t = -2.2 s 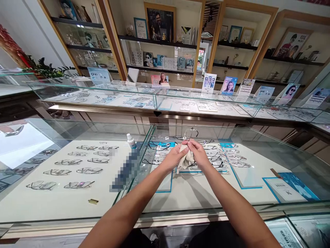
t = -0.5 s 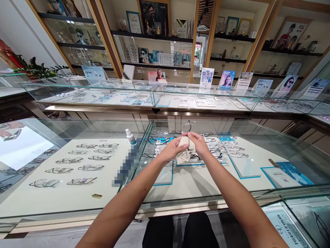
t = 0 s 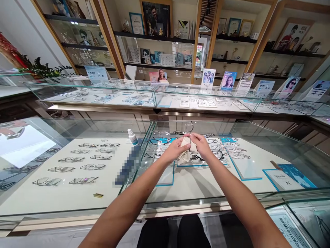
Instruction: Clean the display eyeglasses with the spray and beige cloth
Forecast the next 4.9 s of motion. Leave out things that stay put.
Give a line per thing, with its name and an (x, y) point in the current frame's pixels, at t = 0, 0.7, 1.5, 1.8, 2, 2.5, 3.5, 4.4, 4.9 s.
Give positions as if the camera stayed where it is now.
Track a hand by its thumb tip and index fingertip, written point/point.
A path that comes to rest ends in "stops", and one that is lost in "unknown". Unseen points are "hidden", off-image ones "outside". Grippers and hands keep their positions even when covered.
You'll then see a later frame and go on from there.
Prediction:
beige cleaning cloth: (187, 149) (187, 151) (188, 150) (188, 150) (188, 149) (187, 149) (186, 148) (186, 148) (183, 144)
thin dark-framed eyeglasses: (189, 134) (189, 135) (191, 134) (191, 134) (190, 134) (189, 134) (188, 134) (188, 133) (199, 126)
left hand: (192, 145)/(194, 138) (193, 147)/(195, 139) (192, 144)/(195, 139) (193, 146)/(195, 141) (192, 145)/(193, 138) (188, 142)/(191, 140) (189, 142)/(192, 141) (189, 143)/(191, 139) (181, 134)/(185, 137)
right hand: (189, 134)/(185, 137) (191, 135)/(186, 137) (191, 136)/(186, 137) (191, 137)/(186, 139) (191, 137)/(189, 141) (189, 136)/(186, 137) (188, 137)/(187, 140) (188, 136)/(185, 137) (200, 128)/(197, 129)

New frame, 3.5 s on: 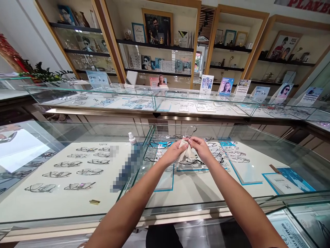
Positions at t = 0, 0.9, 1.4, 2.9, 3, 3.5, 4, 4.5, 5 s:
beige cleaning cloth: (186, 151) (187, 151) (183, 146) (197, 184) stops
thin dark-framed eyeglasses: (189, 136) (188, 135) (199, 128) (186, 139) (186, 139) (187, 138) (184, 134) stops
left hand: (189, 144)/(192, 144) (189, 145)/(192, 142) (181, 137)/(185, 140) (187, 145)/(182, 133) (187, 145)/(182, 133) (185, 142)/(177, 132) (178, 136)/(168, 129) stops
right hand: (189, 140)/(188, 143) (188, 138)/(186, 139) (201, 130)/(197, 132) (194, 139)/(193, 145) (194, 139)/(193, 146) (195, 139)/(195, 135) (191, 138)/(198, 127) stops

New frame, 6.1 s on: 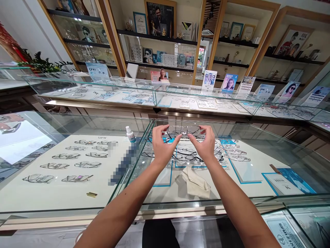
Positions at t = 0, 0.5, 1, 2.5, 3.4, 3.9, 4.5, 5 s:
thin dark-framed eyeglasses: (184, 131) (185, 131) (185, 131) (181, 128) (181, 132) (182, 135) (184, 138) (184, 133)
left hand: (180, 134)/(170, 126) (180, 135)/(170, 126) (180, 135)/(170, 126) (177, 133)/(165, 124) (178, 134)/(167, 124) (181, 140)/(176, 127) (181, 142)/(178, 126) (186, 140)/(187, 141)
right hand: (189, 134)/(198, 128) (189, 134)/(199, 127) (189, 134)/(200, 128) (199, 129)/(196, 125) (198, 128)/(196, 130) (189, 135)/(188, 137) (185, 139)/(187, 140) (188, 137)/(187, 138)

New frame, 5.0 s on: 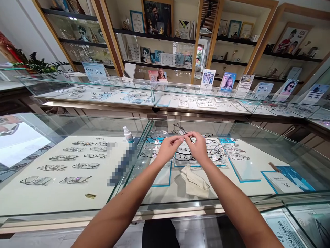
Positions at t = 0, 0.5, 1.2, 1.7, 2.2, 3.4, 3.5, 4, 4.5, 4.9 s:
dark-framed eyeglasses with purple-sheen lenses: hidden hidden hidden hidden hidden (133, 157) (138, 150) (175, 134) stops
left hand: (184, 139)/(185, 141) (177, 136)/(176, 138) (181, 138)/(181, 139) (182, 142)/(183, 144) (183, 140)/(187, 139) (114, 173)/(131, 159) (122, 169)/(137, 157) (171, 139)/(171, 137) (174, 138)/(174, 140) (170, 137)/(170, 138)
right hand: (186, 136)/(185, 138) (189, 133)/(190, 138) (204, 129)/(207, 138) (204, 128)/(207, 137) (203, 129)/(205, 138) (132, 161)/(142, 160) (134, 158)/(144, 160) (176, 138)/(178, 143) (176, 139)/(176, 142) (179, 137)/(178, 139)

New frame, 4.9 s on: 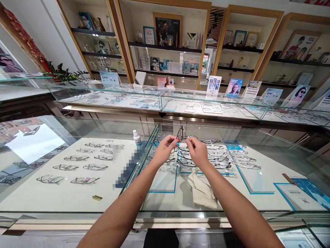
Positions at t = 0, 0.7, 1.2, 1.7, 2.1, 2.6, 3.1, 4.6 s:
dark-framed eyeglasses with purple-sheen lenses: (181, 138) (179, 136) (179, 139) (178, 138) (185, 138) (185, 137) (187, 135) (178, 142)
small white spray bottle: (137, 138) (137, 138) (137, 138) (137, 138) (137, 138) (137, 138) (138, 133) (169, 145)
left hand: (178, 140)/(178, 142) (175, 139)/(175, 141) (173, 136)/(173, 138) (177, 139)/(175, 140) (181, 144)/(182, 144) (143, 135)/(129, 129) (145, 131)/(143, 130) (169, 135)/(172, 148)
right hand: (187, 141)/(185, 143) (187, 142)/(187, 133) (185, 144)/(186, 141) (179, 148)/(180, 139) (180, 147)/(179, 144) (188, 143)/(184, 142) (190, 141)/(186, 141) (179, 148)/(176, 153)

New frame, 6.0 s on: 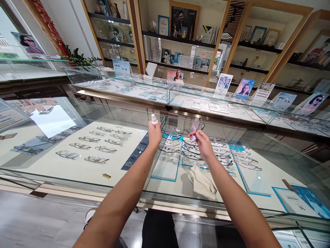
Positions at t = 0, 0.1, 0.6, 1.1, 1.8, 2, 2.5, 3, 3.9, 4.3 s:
beige cleaning cloth: (203, 182) (203, 182) (203, 182) (203, 182) (206, 183) (200, 178) (182, 140) (189, 148) stops
dark-framed eyeglasses with purple-sheen lenses: (195, 130) (196, 131) (197, 130) (198, 130) (206, 126) (208, 127) (207, 127) (200, 132) (199, 132) (197, 132)
small white spray bottle: (153, 124) (152, 123) (149, 128) stops
right hand: (196, 132)/(192, 135) (196, 132)/(192, 136) (198, 132)/(193, 135) (198, 131)/(194, 134) (207, 127)/(202, 131) (208, 127)/(203, 130) (206, 129)/(201, 130) (199, 132)/(194, 134) stops

